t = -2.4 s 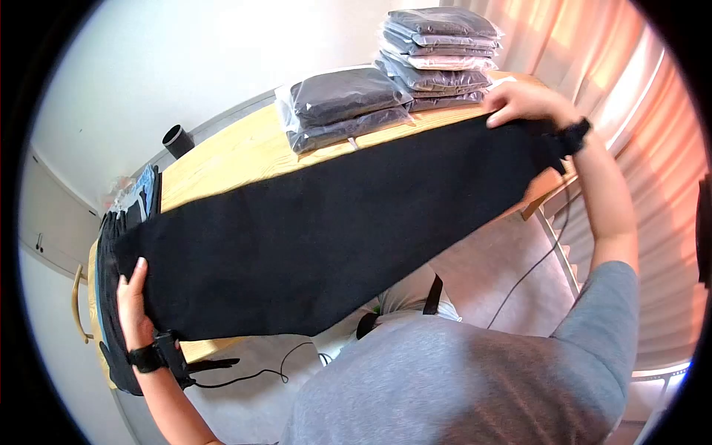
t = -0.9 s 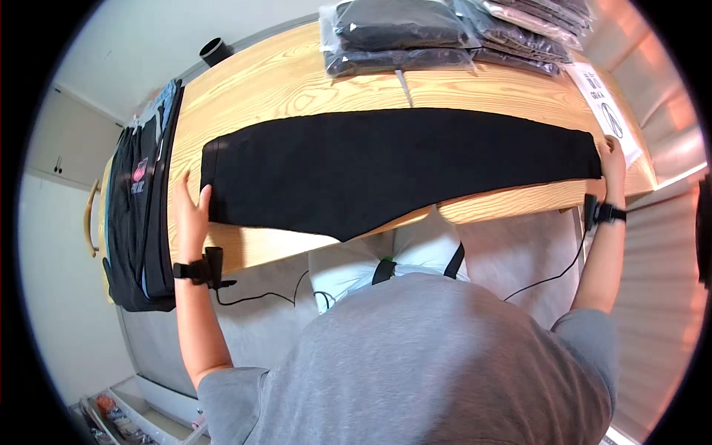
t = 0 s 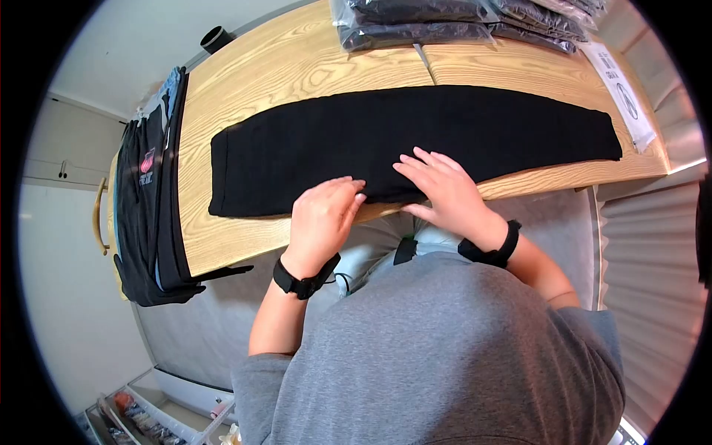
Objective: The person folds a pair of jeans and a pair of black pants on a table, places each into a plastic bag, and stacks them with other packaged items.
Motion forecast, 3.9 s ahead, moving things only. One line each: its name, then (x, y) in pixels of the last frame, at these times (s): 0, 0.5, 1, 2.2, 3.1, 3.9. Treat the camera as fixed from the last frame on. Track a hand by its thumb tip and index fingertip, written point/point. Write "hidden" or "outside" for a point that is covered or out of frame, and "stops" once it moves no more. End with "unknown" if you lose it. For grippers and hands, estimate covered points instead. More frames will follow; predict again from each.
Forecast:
black pants: (389, 139) (389, 143) (396, 137) (422, 136) (474, 137) (483, 131)
left hand: (355, 193)/(359, 182) (321, 209)/(327, 192) (322, 175)/(312, 187) (386, 196)/(383, 155) (392, 203)/(393, 158) (401, 198)/(400, 154)
right hand: (411, 204)/(399, 166) (432, 194)/(423, 182) (443, 148)/(448, 145) (468, 150)/(475, 152) (619, 134)/(619, 129) (610, 128)/(603, 128)

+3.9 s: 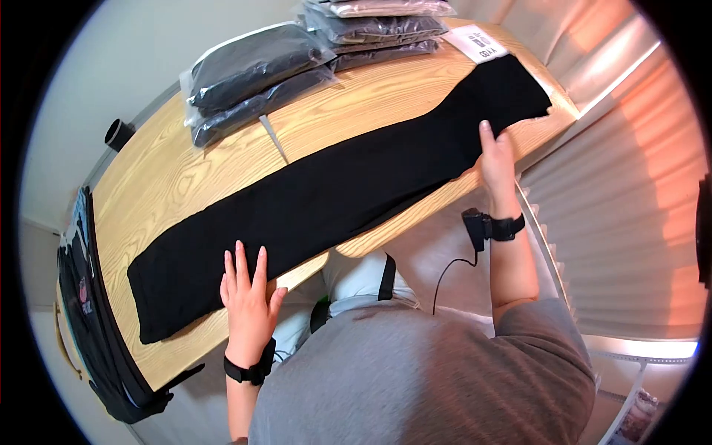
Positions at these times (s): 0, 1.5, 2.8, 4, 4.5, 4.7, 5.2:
black pants: (328, 195) (293, 217) (243, 236) (289, 203) (307, 189) (310, 190) (313, 190)
left hand: (277, 286)/(260, 248) (282, 285)/(260, 249) (314, 271)/(288, 239) (310, 269)/(286, 228) stops
right hand: (481, 119)/(475, 122) (455, 148)/(452, 141) (334, 213)/(308, 185) (419, 138)/(407, 137) (459, 95)/(454, 91) (431, 90)/(427, 90) (429, 96)/(423, 96)

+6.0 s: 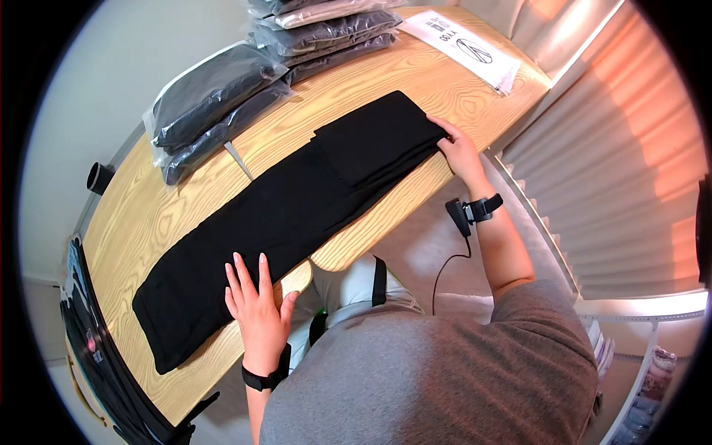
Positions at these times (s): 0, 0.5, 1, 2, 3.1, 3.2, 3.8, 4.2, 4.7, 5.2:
black pants: (284, 209) (284, 210) (285, 210) (284, 211) (280, 215) (279, 215) (224, 261) (209, 266) (194, 280) (208, 276)
right hand: (438, 140)/(429, 115) (441, 134)/(429, 117) (440, 138)/(432, 126) (432, 144)/(403, 124) (383, 145)/(379, 139) (381, 147)/(382, 136) (314, 221)/(273, 205) (281, 254)/(244, 230) (257, 274)/(222, 264) (257, 274)/(223, 263)

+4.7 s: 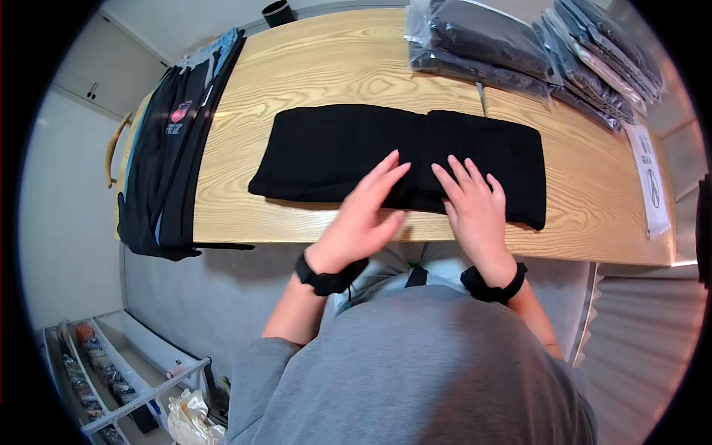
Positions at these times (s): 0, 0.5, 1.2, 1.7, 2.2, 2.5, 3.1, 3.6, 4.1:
black pants: (400, 150) (406, 159) (512, 142) (501, 162) (499, 159) (510, 161) (510, 160) (501, 154) (502, 161)
left hand: (394, 212)/(404, 163) (262, 161)/(269, 165) (553, 174)/(549, 160) (467, 182)/(482, 156) (477, 194)/(485, 160) (493, 207)/(495, 152) (481, 178)/(479, 166) (479, 183)/(491, 154) (457, 190)/(487, 157)
right hand: (448, 197)/(437, 163) (449, 197)/(439, 164) (450, 195)/(455, 167) (458, 206)/(461, 187) (540, 192)/(556, 174) (554, 163)/(553, 144) (550, 170)/(556, 146) (529, 182)/(516, 149) (535, 195)/(527, 170)

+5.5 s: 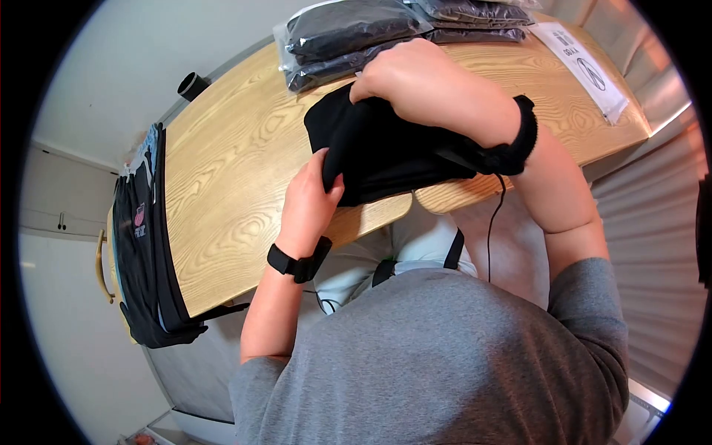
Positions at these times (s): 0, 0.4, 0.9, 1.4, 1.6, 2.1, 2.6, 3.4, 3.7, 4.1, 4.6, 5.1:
black pants: (384, 147) (390, 140) (396, 136) (402, 133) (401, 132) (404, 134) (401, 136) (407, 144) stops
left hand: (333, 174)/(324, 150) (336, 184)/(366, 137) (364, 196)/(401, 152) (390, 181)/(399, 138) (384, 174)/(409, 138) (382, 175)/(418, 139) (388, 182)/(428, 146) (396, 214)/(423, 165) (403, 209)/(425, 161) stops
right hand: (381, 92)/(369, 92) (443, 156)/(422, 139) (465, 151)/(442, 135) (466, 149)/(439, 129) (464, 146)/(436, 126) (478, 151)/(451, 123) (446, 147)/(438, 124) (597, 99)/(600, 99) (598, 99)/(597, 101) (612, 109)/(614, 115) (614, 98)/(615, 100) (605, 113)/(606, 113)

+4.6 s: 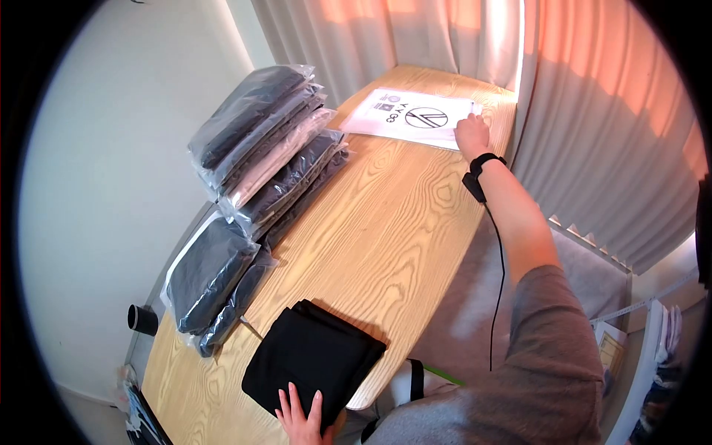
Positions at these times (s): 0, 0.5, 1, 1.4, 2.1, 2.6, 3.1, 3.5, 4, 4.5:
black pants: (313, 358) (313, 358) (313, 358) (313, 358) (313, 358) (313, 358) (306, 359) (325, 343) (314, 364) (312, 356)
clear plastic bag with logo: (414, 117) (416, 119) (415, 118) (440, 152) (269, 421) (246, 444) (245, 431) (235, 441) (230, 433) outside
right hand: (458, 127)/(461, 126) (461, 149)/(463, 147) (463, 130)/(464, 134) (445, 147)/(452, 151) outside (298, 419)/(293, 407) (330, 358)/(349, 320) (342, 315)/(355, 281) (372, 341)/(377, 342) (361, 330)/(363, 338)

